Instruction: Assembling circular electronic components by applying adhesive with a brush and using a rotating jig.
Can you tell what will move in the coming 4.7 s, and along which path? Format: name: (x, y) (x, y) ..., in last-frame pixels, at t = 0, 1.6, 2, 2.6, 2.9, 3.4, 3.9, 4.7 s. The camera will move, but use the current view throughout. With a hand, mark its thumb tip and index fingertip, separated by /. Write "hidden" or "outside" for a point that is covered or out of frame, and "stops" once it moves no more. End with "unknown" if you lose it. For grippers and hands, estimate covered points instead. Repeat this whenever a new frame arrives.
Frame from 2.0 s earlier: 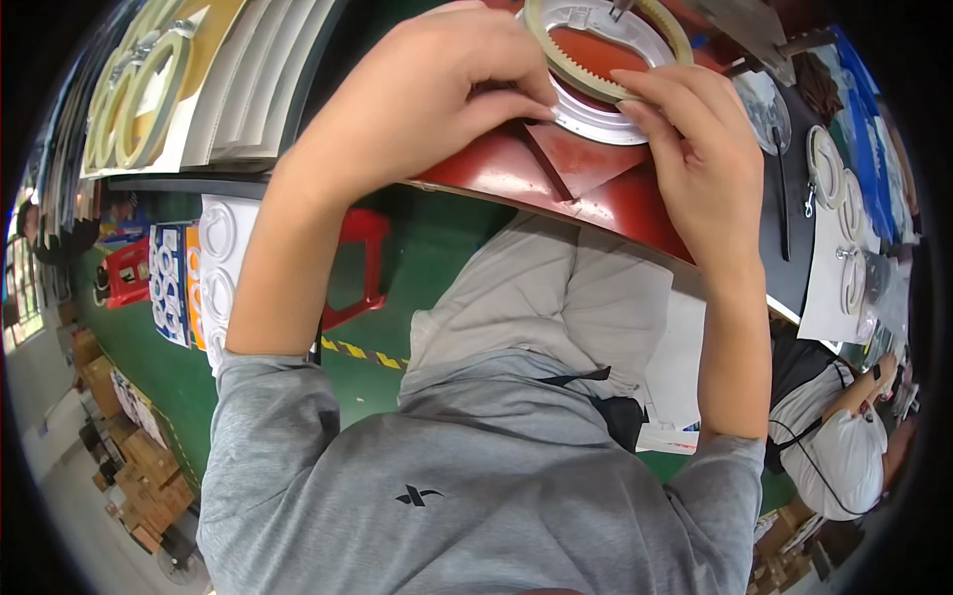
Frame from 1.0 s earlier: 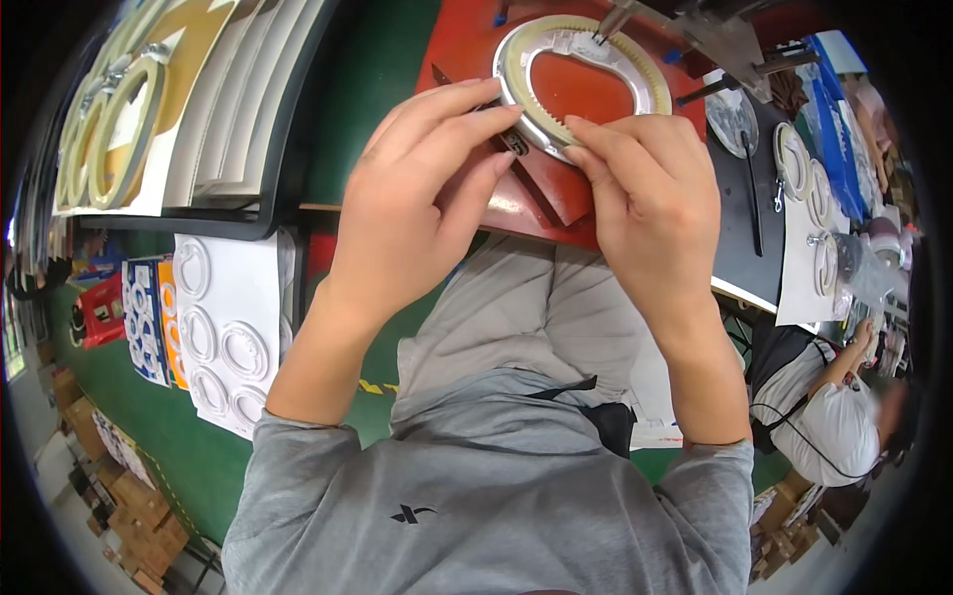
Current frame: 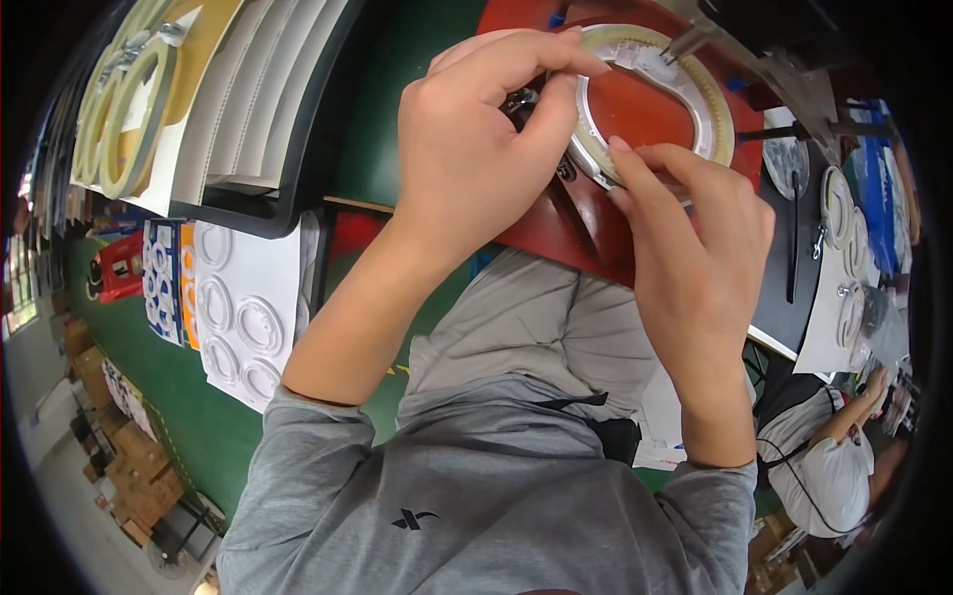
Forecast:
yellowish toothed ring with clasp: (651, 107) (620, 109) (674, 227) (818, 348) (819, 321) (829, 341) stops
white circular housing: (645, 110) (619, 109) (669, 221) (816, 346) (818, 320) (829, 341) stops
white circular housing: (259, 324) (259, 324) (259, 324) (259, 324) (259, 324) (259, 324) (272, 319) (740, 178)
left hand: (565, 75)/(586, 62) (568, 82)/(522, 46) (610, 234)/(605, 179) (653, 399)/(659, 388) (574, 340)/(573, 334) (300, 271)/(290, 264) (298, 325)/(279, 325) (140, 133)/(126, 95)

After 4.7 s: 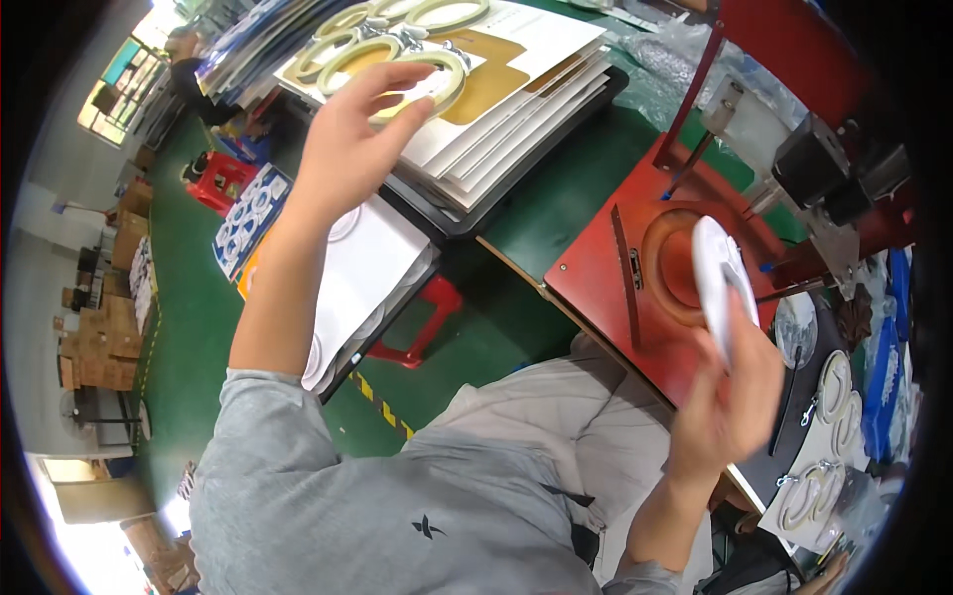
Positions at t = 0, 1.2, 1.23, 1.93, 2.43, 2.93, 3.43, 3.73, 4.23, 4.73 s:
white circular housing: (724, 283) (695, 267) stops
yellowish toothed ring with clasp: (412, 86) (449, 385) (456, 382) (548, 378) (595, 391) (610, 422) (641, 468) (629, 413) (612, 404) (626, 429)
black brush: (783, 405) (783, 405) (783, 405) (783, 405) (783, 405) (783, 405) (783, 405) (783, 405) (809, 357) (806, 372)
left hand: (427, 105)/(425, 73) (470, 344)/(465, 366) (475, 340)/(472, 360) (503, 338)/(497, 333) (527, 376)/(541, 370) (549, 427)/(557, 396) (584, 446)/(601, 423) (575, 400)/(594, 377) (564, 380)/(586, 354) (582, 369)/(610, 348)
right hand: (699, 330)/(734, 296) (503, 432)/(501, 413) (501, 423)/(500, 405) (607, 350)/(587, 396) (690, 344)/(663, 396) (720, 388)/(676, 440) (708, 478)/(668, 497) (792, 445)/(785, 439) (801, 380)/(803, 384) (807, 406)/(804, 400)

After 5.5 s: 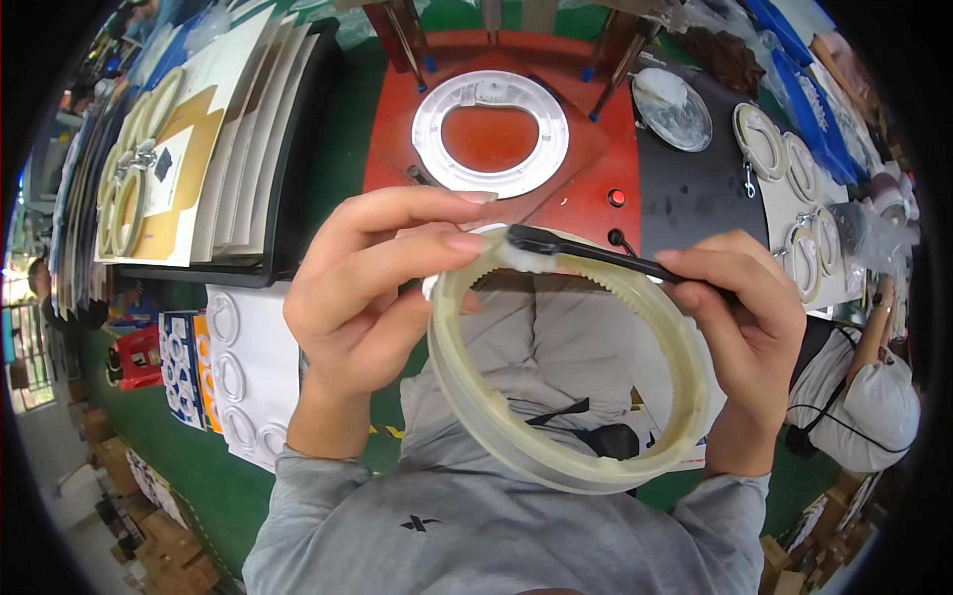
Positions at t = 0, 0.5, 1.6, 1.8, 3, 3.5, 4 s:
yellowish toothed ring with clasp: (569, 360) (557, 373) (439, 263) (484, 213) (481, 101) (506, 104) (538, 92)
black brush: (618, 260) (665, 367) (705, 176) (714, 189) stops
left hand: (451, 276)/(471, 239) (476, 341)/(496, 310) (348, 267)/(346, 228) (397, 199)/(393, 177) (443, 146)/(437, 115) (553, 133)/(538, 92) (539, 139)/(518, 102)
right hand: (681, 292)/(675, 257) (738, 393)/(730, 367) (727, 196)/(729, 188) (603, 238)/(619, 214) unknown

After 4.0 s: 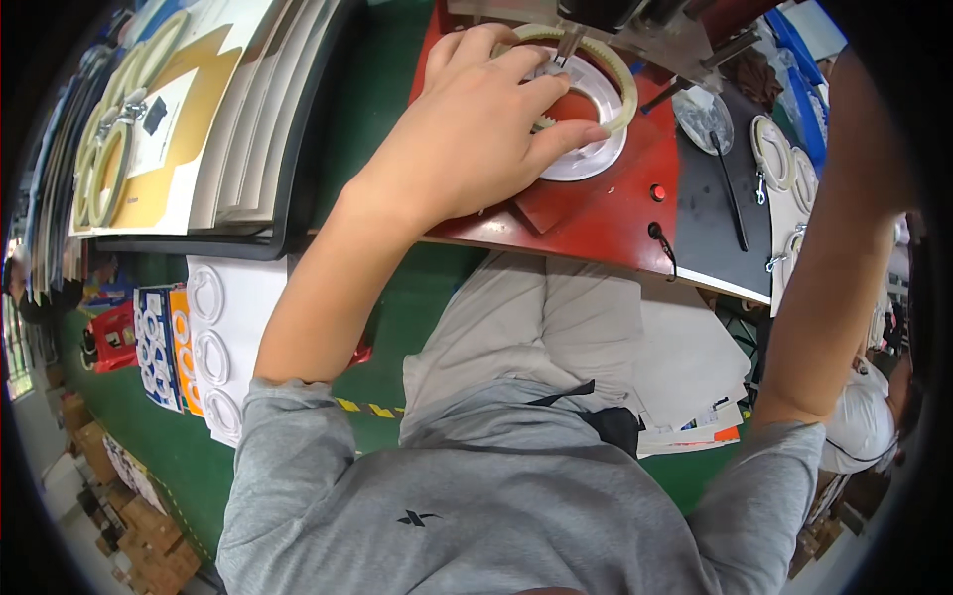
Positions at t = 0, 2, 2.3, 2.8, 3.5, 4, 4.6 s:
yellowish toothed ring with clasp: (572, 83) (522, 99) (522, 94) (524, 94) (527, 105) (514, 122) (521, 120)
left hand: (569, 136)/(547, 90) (480, 176)/(486, 162) (463, 178)/(467, 166) (465, 186)/(470, 173) (457, 199)/(479, 167) (441, 166)/(439, 137) (460, 113)/(469, 89)
right hand: (839, 97)/(845, 87) (564, 160)/(549, 140) (547, 156)/(533, 134) (555, 160)/(545, 135) (550, 176)/(536, 152) (517, 185)/(508, 162) (528, 191)/(514, 156)

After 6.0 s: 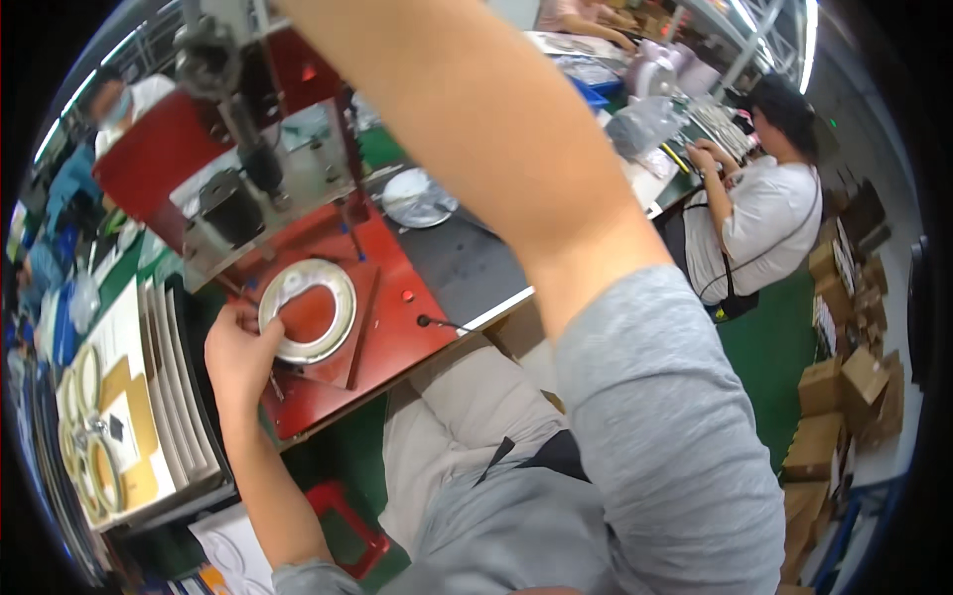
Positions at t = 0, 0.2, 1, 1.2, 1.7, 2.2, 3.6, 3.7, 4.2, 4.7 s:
white circular housing: (307, 309) (330, 284) (554, 279) (602, 217) (565, 208) (548, 228) (549, 222) (557, 228) stops
yellowish toothed ring with clasp: (307, 309) (329, 284) (555, 275) (602, 216) (565, 208) (548, 228) (549, 222) (557, 228) stops
assembled white and yellow ring: (624, 174) (624, 174) (624, 174) (624, 174) (624, 174) (624, 174) (624, 174) (627, 171) (643, 191) (650, 198)
left hand: (274, 320)/(255, 315) (276, 314)/(273, 314) (510, 366)/(500, 337) (516, 384)/(511, 374) (451, 437)/(447, 432) (473, 434)/(470, 427) (567, 240)/(559, 225) (563, 212)/(553, 194) (586, 193)/(568, 156) (582, 196)/(567, 161)

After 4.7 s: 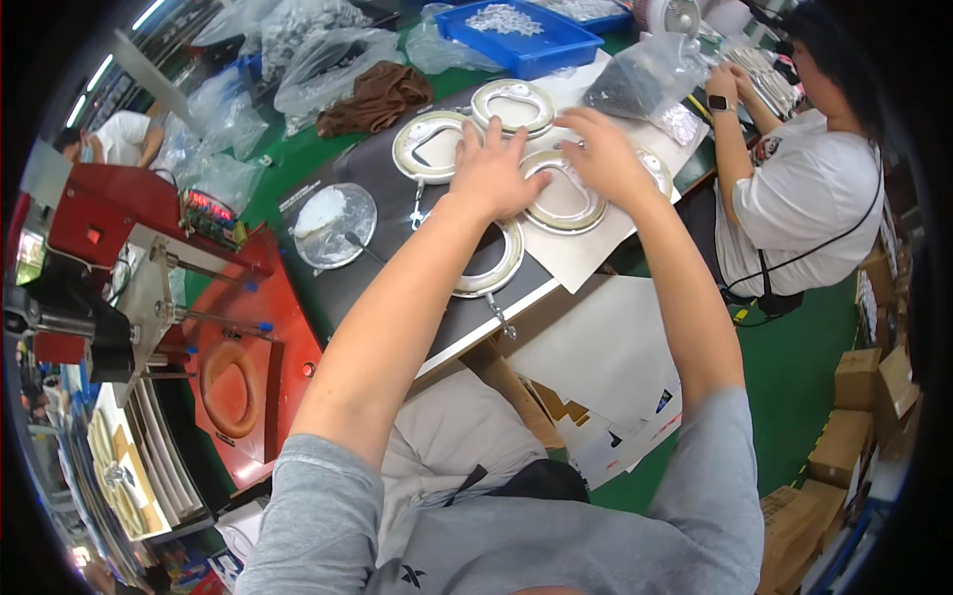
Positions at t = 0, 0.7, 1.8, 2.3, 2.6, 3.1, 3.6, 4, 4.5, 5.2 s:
white circular housing: (482, 253) (482, 253) (483, 245) (473, 243) (473, 237) (450, 268) stops
yellowish toothed ring with clasp: (482, 253) (482, 253) (483, 245) (473, 243) (473, 237) (450, 268) stops
assembled white and yellow ring: (436, 146) (484, 124) (490, 115) stops
assembled white and yellow ring: (512, 107) (563, 113) (568, 104) stops
white circular housing: (236, 542) (236, 542) (236, 542) (236, 542) (236, 542) (236, 542) (238, 540) (254, 528) (245, 408) (259, 347)
left hand: (545, 177)/(523, 129) (504, 155)/(515, 140) (515, 234)/(479, 186) (520, 277)/(490, 234) (532, 271)/(518, 246) (446, 463)/(442, 456) (263, 545)/(243, 543) (261, 534)/(252, 528) (257, 450)/(229, 437) (127, 489)/(116, 485)
right hand: (576, 142)/(566, 125) (556, 140)/(572, 138) (575, 271)/(571, 242) (557, 253)/(560, 230) (538, 229)/(535, 209) (431, 442)/(424, 441) (358, 498)/(366, 497) (368, 485)/(374, 483) (359, 505)/(362, 501) (353, 503)/(356, 501)

